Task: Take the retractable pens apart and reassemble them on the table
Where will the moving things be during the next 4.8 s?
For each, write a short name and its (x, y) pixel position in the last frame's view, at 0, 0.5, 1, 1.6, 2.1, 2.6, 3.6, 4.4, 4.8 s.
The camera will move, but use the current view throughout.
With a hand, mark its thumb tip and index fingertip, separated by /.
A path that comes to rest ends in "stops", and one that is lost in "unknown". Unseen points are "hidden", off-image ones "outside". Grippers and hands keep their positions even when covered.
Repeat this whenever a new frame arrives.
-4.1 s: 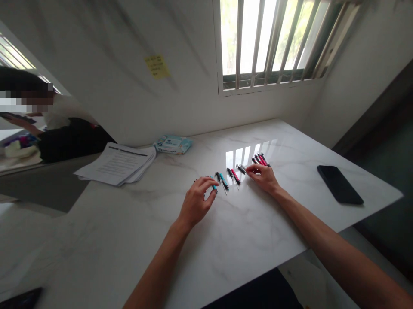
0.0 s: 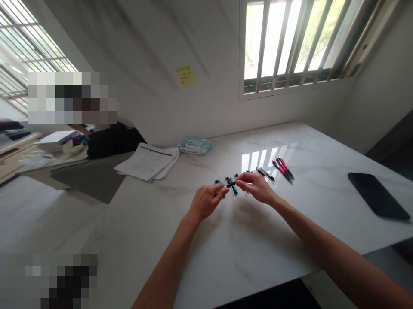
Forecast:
white retractable pen: (227, 186) (228, 186) (226, 186) (206, 179) (224, 183) (232, 189) (229, 187) stops
small silver pen tip: hidden hidden (243, 175) (223, 211) (227, 211) stops
left hand: (228, 189)/(224, 198) (228, 186)/(229, 201) (226, 184)/(230, 198) (209, 174)/(214, 175) (226, 185)/(227, 188) (235, 193)/(230, 199) (231, 189)/(228, 198) stops
right hand: (236, 183)/(235, 183) (239, 182)/(235, 180) (245, 175)/(245, 173) (228, 213)/(220, 214) (231, 188)/(242, 194) (238, 179)/(250, 191) (235, 186)/(234, 183) (237, 187)/(234, 173) (236, 185)/(235, 174)

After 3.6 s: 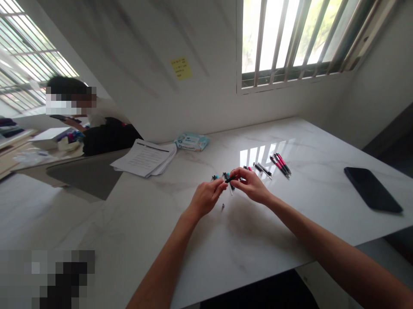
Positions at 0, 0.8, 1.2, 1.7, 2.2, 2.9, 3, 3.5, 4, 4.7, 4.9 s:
white retractable pen: (225, 182) (225, 181) (226, 182) (225, 182) (225, 181) (223, 182) (222, 183) (211, 181) stops
black pen grip section: hidden hidden hidden hidden hidden (240, 169) (240, 166) (231, 205) (231, 210) (224, 212) (225, 211)
thin white ink refill: hidden hidden hidden hidden hidden (231, 176) (230, 175) (220, 170) stops
left hand: (227, 184)/(224, 193) (226, 184)/(224, 193) (227, 185)/(225, 193) (228, 185)/(224, 194) (226, 183)/(224, 193) (227, 182)/(230, 187) (226, 181)/(230, 186) (217, 175)/(220, 180) stops
right hand: (230, 182)/(230, 178) (232, 182)/(230, 169) (231, 180)/(231, 169) (233, 179)/(233, 169) (234, 180)/(233, 166) (243, 169)/(245, 157) (245, 167)/(248, 156) (231, 198)/(227, 197) (230, 199)/(234, 202) (227, 215)/(227, 203) (225, 224)/(225, 203)

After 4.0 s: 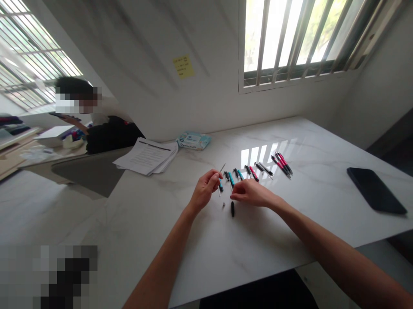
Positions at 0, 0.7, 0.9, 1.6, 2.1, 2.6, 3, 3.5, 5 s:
white retractable pen: (214, 179) (214, 180) (215, 180) (216, 180) (220, 182) (217, 181) (217, 183) (208, 177) (224, 185)
thin white ink refill: (222, 169) (224, 169) (224, 169) (225, 169) (228, 177) (236, 176) (227, 200) (234, 210) (229, 215)
left hand: (219, 174)/(222, 180) (220, 174)/(223, 180) (221, 175)/(223, 181) (221, 175)/(223, 181) (226, 179)/(227, 188) (227, 180)/(225, 185) (232, 186)/(229, 189) (222, 177)/(217, 178) (227, 179)/(222, 172)
right hand: (231, 198)/(235, 201) (227, 214)/(228, 201) (226, 223)/(226, 201) (228, 218)/(223, 202) (229, 181)/(227, 181) (240, 169)/(240, 173) (226, 195)/(229, 198) (232, 203)/(234, 206) (223, 196)/(224, 186)

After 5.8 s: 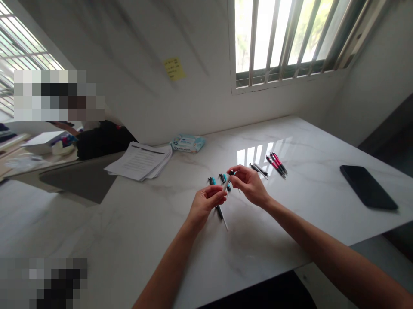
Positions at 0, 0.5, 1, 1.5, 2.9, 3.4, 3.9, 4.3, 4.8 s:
white retractable pen: (226, 185) (225, 178) (220, 187) (212, 189) (200, 190) (199, 190) (200, 190) (215, 211) (226, 215)
left hand: (226, 192)/(224, 190) (222, 189)/(219, 189) (218, 185)/(218, 179) (209, 181)/(208, 176) (202, 180)/(202, 177) (200, 180)/(200, 177) (201, 180)/(201, 178) (223, 194)/(223, 188) (209, 184)/(209, 180)
right hand: (229, 178)/(227, 175) (232, 176)/(235, 175) (226, 189)/(228, 186) (242, 191)/(243, 193) (234, 218)/(230, 219) (215, 215)/(212, 215) (217, 212)/(214, 202) (226, 213)/(228, 213) (233, 217)/(233, 216)

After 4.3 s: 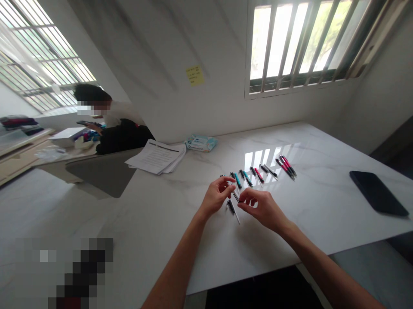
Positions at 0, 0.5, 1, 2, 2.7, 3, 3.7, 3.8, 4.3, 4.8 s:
white retractable pen: (236, 197) (242, 204) (236, 207) stops
red retractable pen: (283, 167) (283, 167) (283, 167) (284, 166) (250, 179) (237, 190) stops
left hand: (237, 187)/(237, 183) (224, 178)/(224, 174) (224, 180)/(225, 177) (226, 180)/(227, 179) (234, 178)/(240, 180) (240, 186)/(242, 183) (241, 191)/(243, 188) (242, 191)/(243, 189) (241, 189)/(241, 190) (240, 188)/(240, 188)
right hand: (240, 204)/(242, 204) (245, 210)/(244, 209) (239, 212)/(241, 215) (281, 166)/(284, 164) (254, 180)/(245, 177) (245, 195)/(241, 198) (245, 183)/(253, 194) (245, 184)/(252, 194) (244, 188)/(244, 190) (245, 186)/(241, 180)

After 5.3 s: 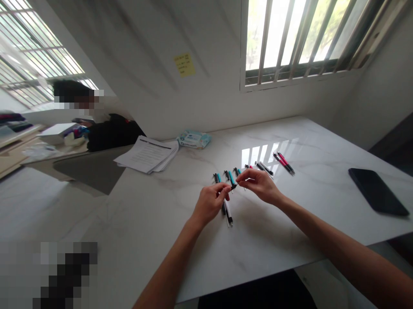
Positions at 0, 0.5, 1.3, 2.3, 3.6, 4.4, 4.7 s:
red retractable pen: (225, 190) (220, 188) (225, 189) (227, 187) (225, 188) (223, 186) (215, 185)
small silver pen tip: (237, 181) (232, 192) (235, 193) stops
black pen grip section: hidden hidden hidden hidden (237, 181) (253, 164) (246, 198)
thin white ink refill: hidden hidden hidden hidden hidden (233, 179) (219, 168)
left hand: (231, 188)/(232, 195) (227, 185)/(228, 187) (234, 191)/(233, 186) (232, 188)/(231, 189) (232, 188)/(231, 189) (229, 185)/(232, 187) (220, 178)/(222, 180)
right hand: (239, 183)/(238, 182) (238, 195)/(230, 195) (235, 182)/(246, 191) (237, 186)/(233, 175) (239, 182)/(237, 175) (259, 161)/(258, 153) (242, 192)/(236, 189)

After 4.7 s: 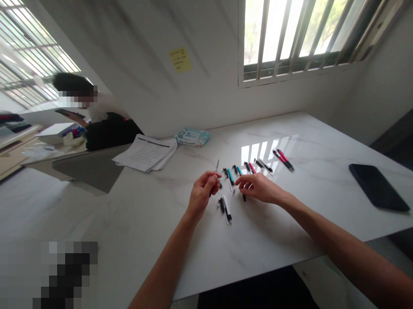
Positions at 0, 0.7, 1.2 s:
red retractable pen: (213, 183) (222, 186) (218, 186)
thin white ink refill: (217, 167) (231, 180) (238, 179)
left hand: (217, 176)/(220, 178) (229, 184)/(232, 187) (229, 184)/(230, 185)
right hand: (241, 189)/(235, 187) (234, 186)/(230, 183) (240, 174)/(241, 178)

